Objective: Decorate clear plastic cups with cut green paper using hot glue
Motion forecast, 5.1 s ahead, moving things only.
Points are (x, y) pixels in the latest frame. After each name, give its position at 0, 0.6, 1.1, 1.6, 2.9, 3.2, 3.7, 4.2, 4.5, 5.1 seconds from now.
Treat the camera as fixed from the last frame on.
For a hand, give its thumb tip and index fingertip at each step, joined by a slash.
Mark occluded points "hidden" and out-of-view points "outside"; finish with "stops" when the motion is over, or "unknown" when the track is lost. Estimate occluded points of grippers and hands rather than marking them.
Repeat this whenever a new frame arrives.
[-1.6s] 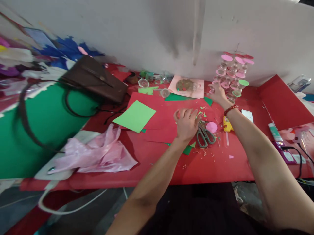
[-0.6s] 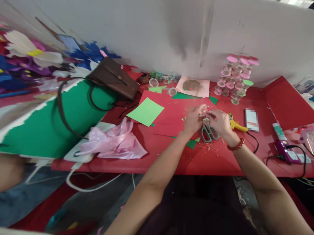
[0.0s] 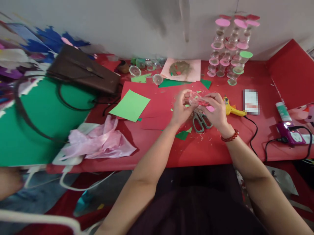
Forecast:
clear plastic cup: (194, 101) (194, 101) (195, 102) (196, 103) (194, 101) (194, 101) (188, 98) (184, 99) (191, 100) (194, 102)
left hand: (199, 105)/(192, 92) (197, 104)/(193, 96) (198, 103)/(192, 97) (201, 105)/(193, 99) (193, 104)/(193, 93) (191, 102)/(195, 91) (184, 100)/(189, 89) (178, 96)/(186, 89) (186, 98)/(191, 92) (191, 101)/(196, 96)
right hand: (200, 105)/(199, 100) (199, 105)/(198, 103) (203, 104)/(199, 104) (203, 106)/(201, 108) (199, 101)/(204, 105) (200, 102)/(204, 104) (201, 101)/(207, 102) (205, 99)/(207, 101) (201, 106)/(197, 106) (198, 106)/(200, 107)

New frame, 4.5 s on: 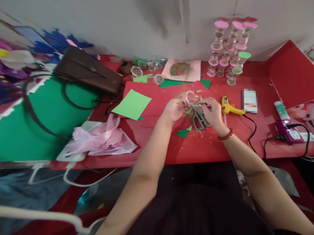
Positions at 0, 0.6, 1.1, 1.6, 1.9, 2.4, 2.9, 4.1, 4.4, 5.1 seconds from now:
clear plastic cup: (190, 99) (194, 101) (194, 99) (193, 102) (194, 100) (193, 101) (193, 102) (191, 107) (191, 109) (195, 109)
left hand: (186, 97)/(191, 91) (191, 100)/(195, 95) (188, 94)/(193, 94) (196, 104)/(197, 99) (195, 103)/(198, 96) (191, 99)/(194, 97) (189, 99)/(192, 96) (192, 112)/(191, 102) (189, 109)/(191, 102) (191, 106)/(192, 104)
right hand: (201, 105)/(197, 105) (197, 104)/(199, 106) (194, 106)/(193, 106) (196, 109)/(194, 110) (197, 106)/(196, 109) (196, 106)/(196, 108) (199, 97)/(202, 102) (197, 107)/(199, 113) (210, 96)/(212, 107) (191, 113)/(192, 101)

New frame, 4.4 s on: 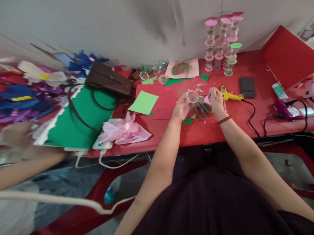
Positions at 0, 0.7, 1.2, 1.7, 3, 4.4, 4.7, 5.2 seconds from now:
clear plastic cup: (192, 98) (196, 98) (195, 100) (194, 102) (196, 99) (199, 100) (199, 97) (200, 96)
right hand: (208, 85)/(211, 96) (192, 102)/(192, 91) (192, 107)/(188, 94) (193, 108)/(188, 96) (195, 106)/(191, 94) (200, 96)/(196, 97) (202, 92)/(199, 93) (200, 94)/(198, 90)

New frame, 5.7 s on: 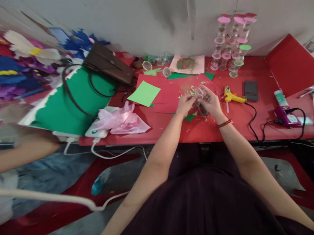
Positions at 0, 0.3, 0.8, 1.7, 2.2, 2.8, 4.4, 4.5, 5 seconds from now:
left hand: (199, 95)/(199, 99) (197, 97)/(197, 99) (197, 99)/(198, 101) (199, 97)/(200, 98) (197, 96)/(197, 100) (187, 92)/(187, 91) (195, 98)/(197, 97) (195, 98)/(197, 98) (198, 93)/(194, 102)
right hand: (196, 100)/(198, 85) (196, 100)/(198, 85) (195, 102)/(197, 90) (200, 94)/(198, 88) (199, 96)/(197, 92) (199, 96)/(198, 89) (198, 98)/(194, 96) (199, 97)/(195, 97) (204, 91)/(198, 96)

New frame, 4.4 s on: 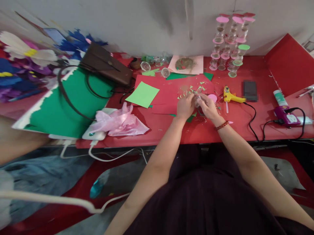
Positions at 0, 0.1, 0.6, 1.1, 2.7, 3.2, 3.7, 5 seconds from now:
clear plastic cup: (197, 100) (197, 100) (200, 100) (199, 101) (199, 97) (198, 98) (198, 98) (198, 92)
left hand: (195, 98)/(196, 98) (194, 99)/(196, 98) (197, 93)/(194, 103) (197, 101)/(198, 103) (198, 92)/(195, 101) (197, 91)/(194, 100) (195, 91)/(191, 99) (195, 92)/(197, 87)
right hand: (197, 98)/(193, 96) (198, 97)/(194, 97) (203, 92)/(197, 96) (200, 95)/(198, 101) (202, 93)/(198, 92) (200, 94)/(195, 92) (196, 97)/(195, 92) (198, 95)/(199, 92)

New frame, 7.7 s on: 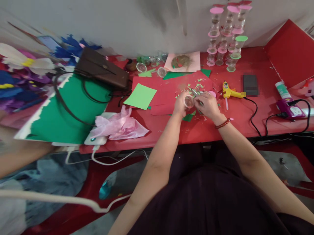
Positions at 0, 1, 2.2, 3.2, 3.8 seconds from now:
right hand: (195, 100)/(195, 104) (202, 94)/(198, 93) (193, 99)/(194, 101) (196, 100)/(193, 102) (200, 93)/(198, 98)

